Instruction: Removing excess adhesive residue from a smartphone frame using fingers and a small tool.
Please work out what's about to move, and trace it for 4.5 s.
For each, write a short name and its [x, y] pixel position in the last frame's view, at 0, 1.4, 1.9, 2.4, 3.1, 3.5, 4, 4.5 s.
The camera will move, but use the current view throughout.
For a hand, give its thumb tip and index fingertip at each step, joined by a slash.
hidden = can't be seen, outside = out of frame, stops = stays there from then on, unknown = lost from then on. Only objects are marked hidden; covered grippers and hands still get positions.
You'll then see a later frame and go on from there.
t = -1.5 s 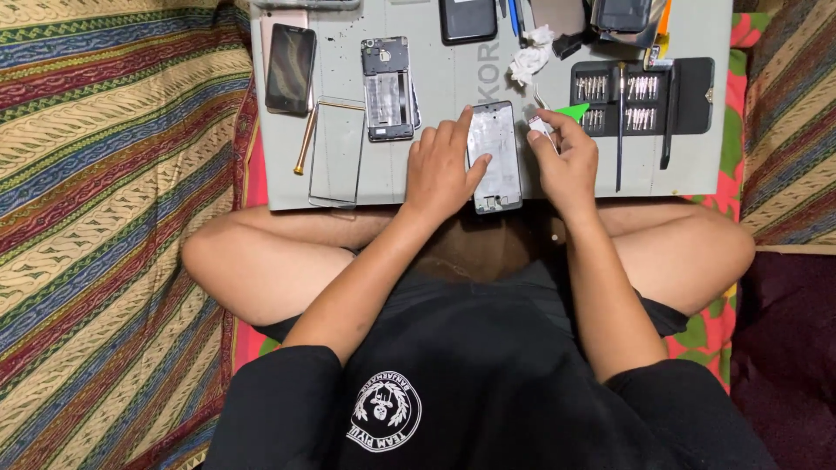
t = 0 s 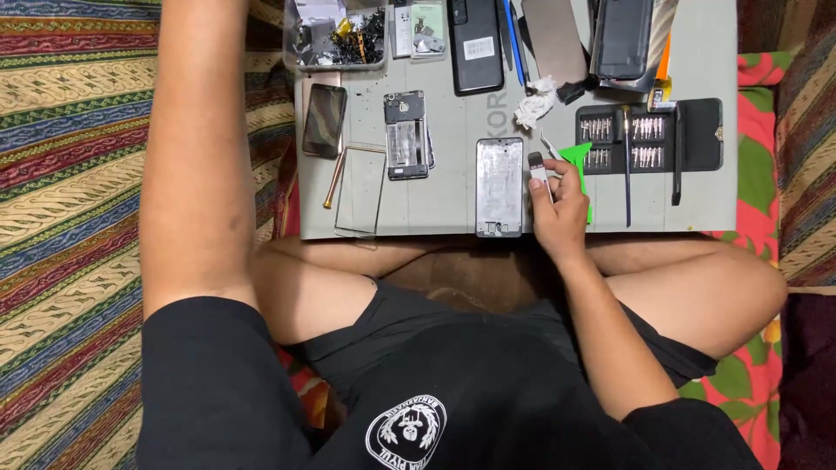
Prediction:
thin metal pry tool with white label: [539, 176] [544, 176] [543, 179] [547, 182] [540, 176] [533, 187] stops
right hand: [538, 182]/[544, 166] [537, 185]/[546, 163] [537, 187]/[547, 165] [535, 187]/[552, 161] [530, 183]/[542, 165] [517, 199]/[525, 182] [512, 199]/[515, 205] [510, 193]/[514, 200]

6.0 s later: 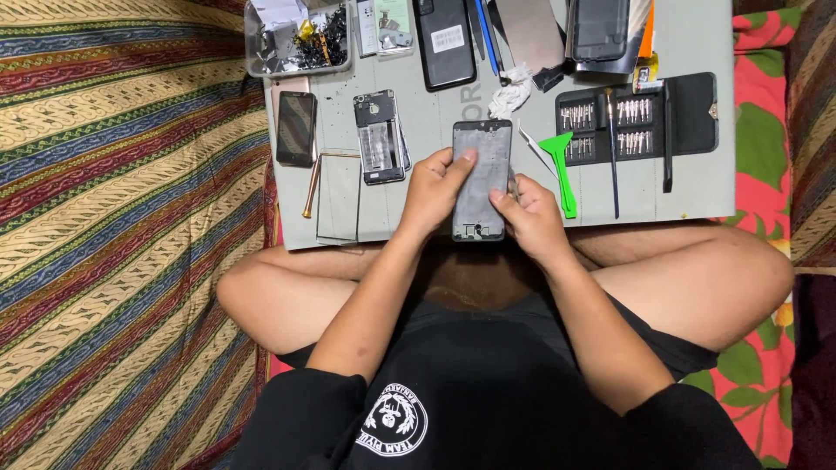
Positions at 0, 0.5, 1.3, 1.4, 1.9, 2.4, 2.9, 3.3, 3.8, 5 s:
gray smartphone frame: [481, 180] [475, 188] [480, 194] stops
thin metal pry tool with white label: [513, 187] [510, 189] [504, 178] [501, 180] [493, 165] hidden hidden hidden hidden hidden
left hand: [469, 159]/[472, 159] [448, 159]/[459, 181] [470, 181]/[466, 153] [474, 182]/[471, 159] stops
right hand: [494, 190]/[497, 197] [491, 195]/[495, 205] [498, 184]/[501, 170] [495, 182]/[496, 170] [493, 169]/[498, 165] [492, 167]/[497, 166] [497, 168]/[501, 165] stops

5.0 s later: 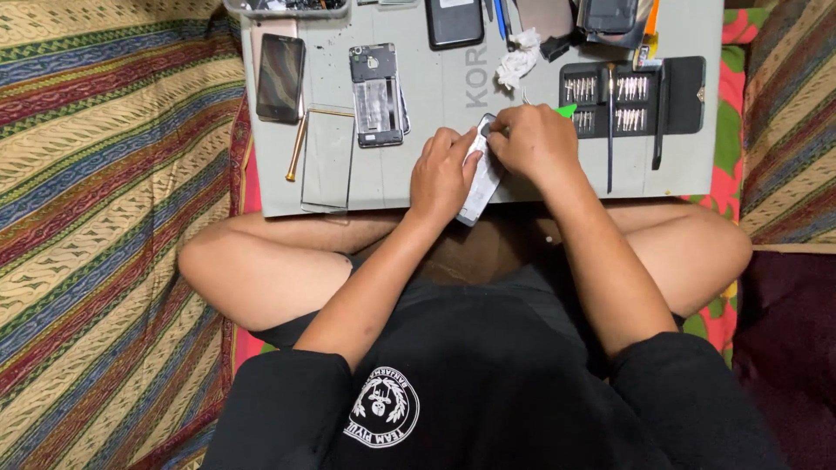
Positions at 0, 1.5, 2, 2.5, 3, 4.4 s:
left hand: [477, 154]/[474, 133] [475, 152]/[462, 121] [474, 151]/[463, 120] [476, 151]/[466, 120] [477, 151]/[467, 122] [479, 150]/[472, 132]

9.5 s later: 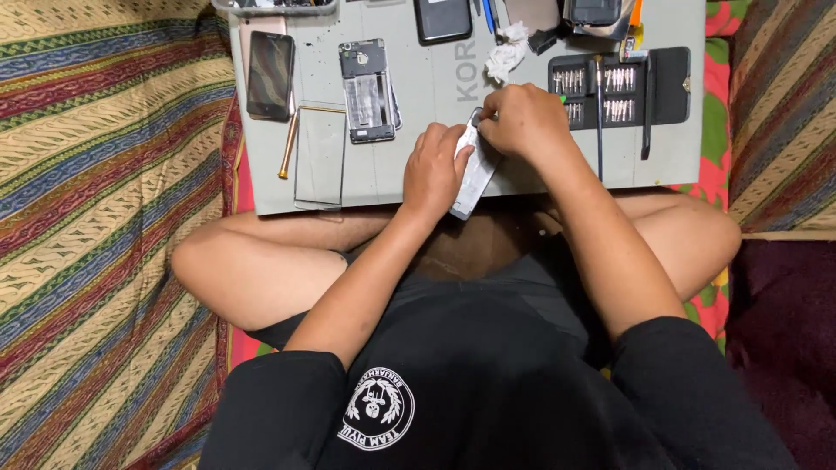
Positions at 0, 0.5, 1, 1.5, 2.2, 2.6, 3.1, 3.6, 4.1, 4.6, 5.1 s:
thin metal pry tool with white label: hidden [496, 117] [513, 140] [502, 138] [503, 137] [495, 136] hidden hidden hidden hidden hidden
left hand: [467, 151]/[461, 129] [471, 147]/[462, 130] [471, 143]/[466, 133] [472, 118]/[470, 123] [466, 104]/[460, 119] [471, 134]/[467, 125] [471, 150]/[467, 138] stops
right hand: [492, 127]/[491, 122] [494, 125]/[490, 114] [508, 146]/[508, 127] [504, 144]/[499, 128] [503, 144]/[499, 127] [501, 147]/[497, 134] [490, 149]/[490, 140] [491, 138]/[491, 134] [492, 138]/[493, 139] stops

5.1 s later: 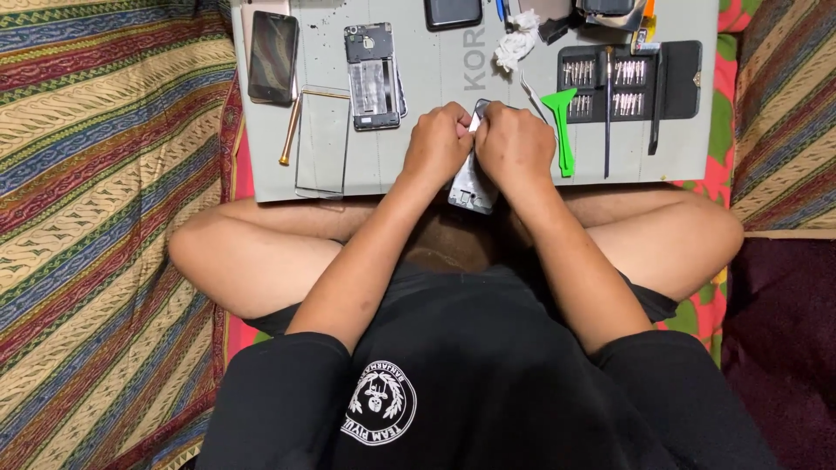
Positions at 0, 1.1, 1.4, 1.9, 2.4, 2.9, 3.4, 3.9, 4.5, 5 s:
gray smartphone frame: [475, 159] [476, 157] [476, 157] [479, 158] [480, 158] [480, 157] [481, 157] [482, 157] [493, 156] [495, 156]
thin metal pry tool with white label: hidden hidden hidden hidden hidden hidden hidden hidden [551, 106] [540, 123]
left hand: [468, 136]/[464, 127] [468, 137]/[465, 127] [468, 138]/[465, 127] [469, 138]/[465, 128] [471, 138]/[466, 128] [472, 139]/[467, 128] [472, 138]/[467, 128] [472, 138]/[469, 128] [478, 138]/[476, 107] [479, 138]/[476, 114]
right hand: [492, 123]/[494, 129] [492, 124]/[494, 126] [492, 121]/[494, 124] [490, 129]/[490, 118] [490, 130]/[491, 117] [489, 128]/[490, 116] [492, 130]/[493, 118] [490, 128]/[490, 117] [541, 107]/[553, 101] [527, 121]/[524, 102]

